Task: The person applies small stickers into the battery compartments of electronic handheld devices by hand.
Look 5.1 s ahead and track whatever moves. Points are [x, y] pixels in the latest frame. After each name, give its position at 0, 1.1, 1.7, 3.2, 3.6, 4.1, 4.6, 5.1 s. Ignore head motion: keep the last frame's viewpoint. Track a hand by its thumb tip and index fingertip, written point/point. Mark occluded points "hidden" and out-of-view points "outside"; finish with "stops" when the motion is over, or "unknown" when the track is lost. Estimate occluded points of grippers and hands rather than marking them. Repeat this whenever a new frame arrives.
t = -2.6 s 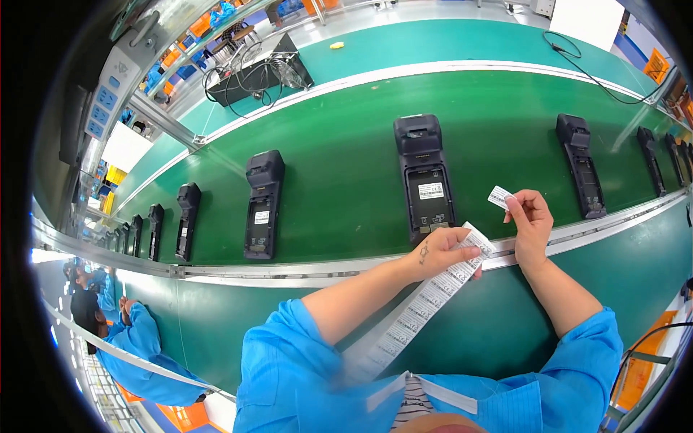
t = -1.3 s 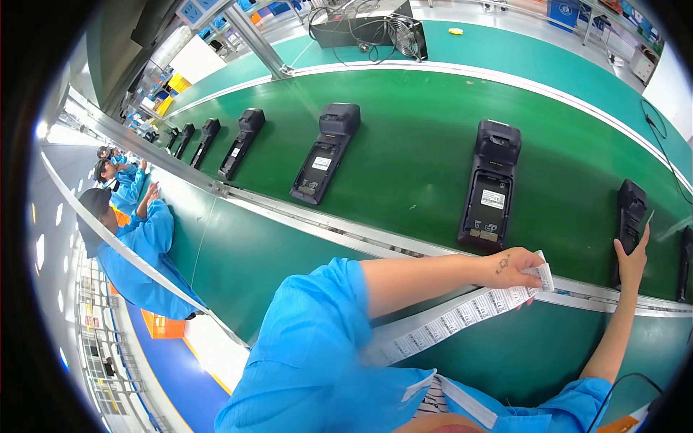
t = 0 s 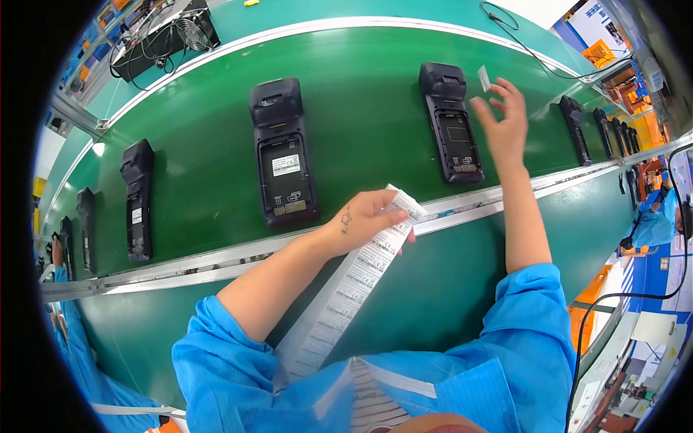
long white label backing strip: [349, 290] [366, 280] hidden [418, 271] [423, 268] [435, 270] [442, 268] [449, 267]
small white barcode sticker: [484, 78] [456, 132] hidden [456, 135] stops
left hand: [408, 220]/[413, 219] [425, 206]/[426, 210] unknown
right hand: [477, 101]/[493, 85] [458, 125]/[462, 129] unknown

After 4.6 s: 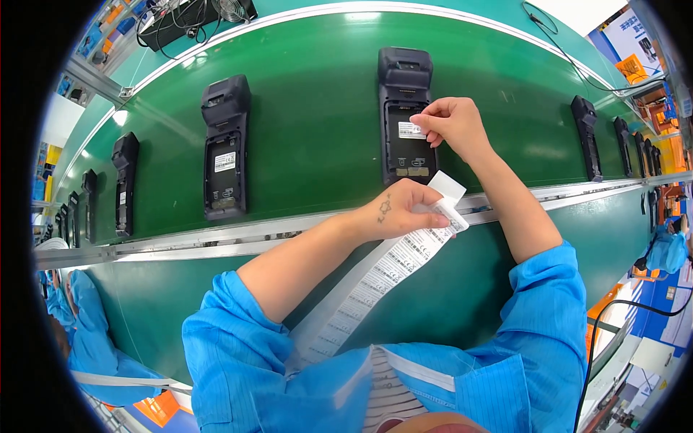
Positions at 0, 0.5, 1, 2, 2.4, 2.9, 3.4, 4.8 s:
long white label backing strip: [377, 281] [386, 282] [402, 266] [427, 266] [422, 266] [427, 260] [429, 254] [449, 245]
left hand: [447, 225]/[452, 221] [455, 227]/[459, 225] [452, 229]/[455, 226] [489, 206]/[486, 203] [489, 204]/[491, 199] [491, 199]/[490, 195] [491, 196]/[491, 194] [509, 192]/[510, 188]
right hand: [415, 119]/[421, 122] [412, 119]/[419, 122] [403, 123]/[423, 122] [428, 111]/[441, 130] [423, 113]/[433, 127] [461, 88]/[479, 119] [467, 103]/[484, 123] [479, 118]/[491, 127]

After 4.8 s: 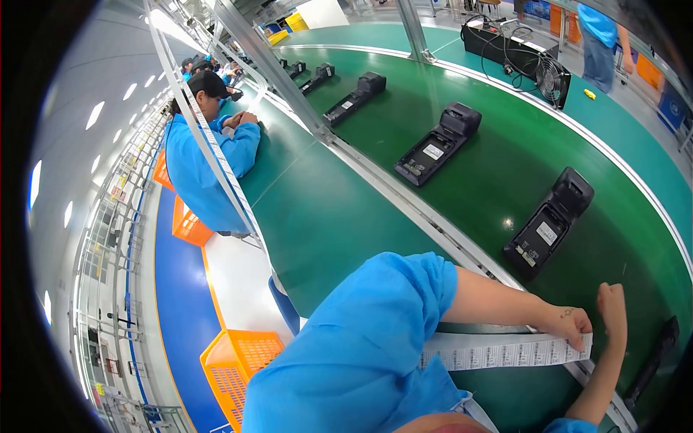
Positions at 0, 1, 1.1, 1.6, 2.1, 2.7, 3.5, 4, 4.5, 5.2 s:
long white label backing strip: [509, 352] [518, 358] [519, 359] [521, 361] [522, 361] [525, 364] [529, 369] [534, 367] [538, 371] [545, 368]
left hand: [577, 352]/[580, 352] [582, 358]/[585, 358] [583, 358]/[585, 358] [587, 360]/[586, 358] [587, 360]/[588, 359] [592, 360]/[588, 361] [588, 368]/[592, 366] [592, 359]/[591, 361] [594, 359]/[589, 361] [605, 346]/[597, 352]
right hand: [605, 285]/[607, 299] [616, 288]/[621, 305] [607, 291]/[614, 307] [606, 301]/[611, 305] [605, 298]/[612, 307] [608, 300]/[613, 303] [616, 301]/[616, 312] [612, 295]/[610, 305] [611, 302]/[610, 310] [612, 352]/[610, 350]

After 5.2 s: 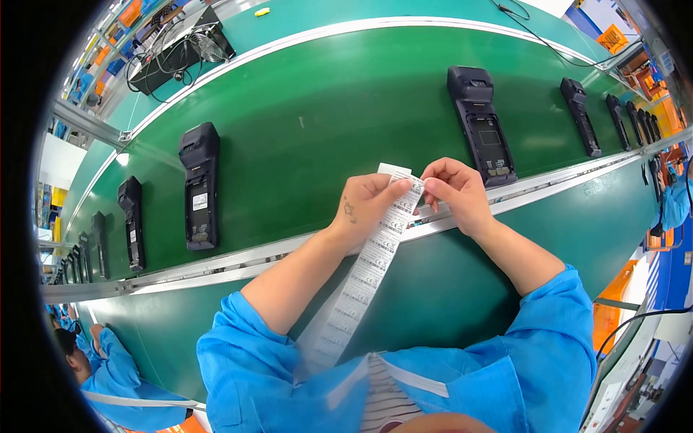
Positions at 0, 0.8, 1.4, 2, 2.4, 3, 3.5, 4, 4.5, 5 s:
long white label backing strip: [363, 276] [376, 267] [374, 269] [380, 269] [381, 276] [388, 272] [397, 273] [402, 265] [409, 273] [417, 271]
small white barcode sticker: [409, 184] [489, 129] [471, 138] [461, 141] [443, 145] stops
left hand: [408, 186]/[412, 197] [420, 194]/[421, 195] [424, 196]/[423, 197] [429, 198]/[432, 202] [436, 213]/[443, 209] [440, 207]/[441, 202] [443, 217]/[451, 206] [447, 194]/[453, 192] [463, 225]/[463, 220] [472, 223]/[470, 220]
right hand: [426, 181]/[423, 181] [495, 121]/[497, 124] [475, 130]/[480, 134] [462, 134]/[472, 136] [432, 170]/[435, 164] [440, 166]/[446, 166] [446, 189]/[451, 194] [442, 164]/[443, 164] [445, 136]/[448, 138] [437, 138]/[444, 140]

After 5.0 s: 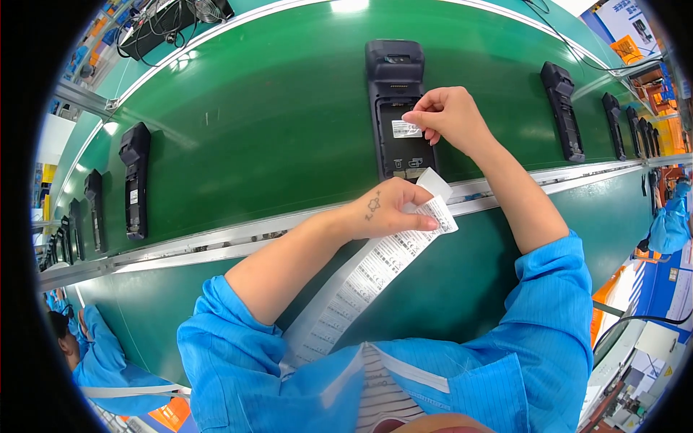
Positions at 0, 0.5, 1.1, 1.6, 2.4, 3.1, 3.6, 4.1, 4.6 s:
long white label backing strip: [365, 278] [377, 279] [403, 272] [418, 266] [431, 259] [436, 255] [451, 256] [452, 258] [456, 253]
small white barcode sticker: hidden hidden hidden hidden [486, 159] [513, 132] [517, 132] stops
left hand: [438, 228]/[439, 222] [450, 228]/[452, 221] [472, 207]/[470, 208] [481, 182]/[471, 196] [483, 184]/[480, 171] [498, 180]/[495, 177] [513, 202]/[510, 197] [515, 197]/[511, 191] [516, 192]/[510, 189]
right hand: [408, 116]/[419, 120] [408, 120]/[420, 122] [469, 129]/[476, 132] [496, 175]/[493, 176] [499, 165]/[503, 162] [522, 137]/[524, 137] [526, 136]/[528, 136] stops

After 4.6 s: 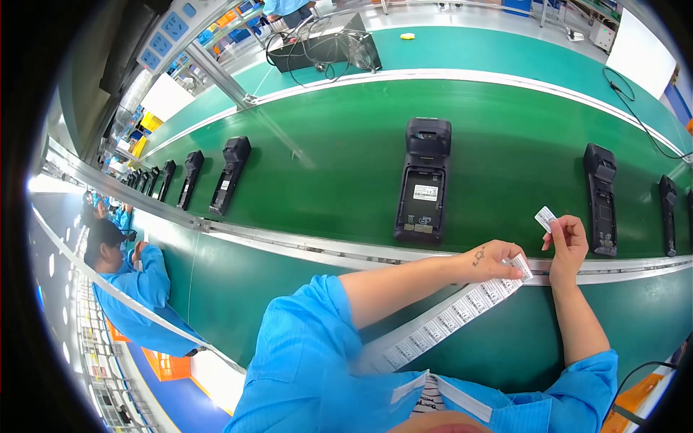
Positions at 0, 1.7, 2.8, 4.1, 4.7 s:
long white label backing strip: [450, 318] [456, 319] [469, 274] stops
small white barcode sticker: [546, 219] [550, 220] [542, 191] stops
left hand: [523, 276]/[522, 274] [529, 279]/[529, 277] [527, 247]/[531, 239] stops
right hand: [555, 223]/[556, 223] [560, 224]/[561, 225] [551, 196]/[550, 196] stops

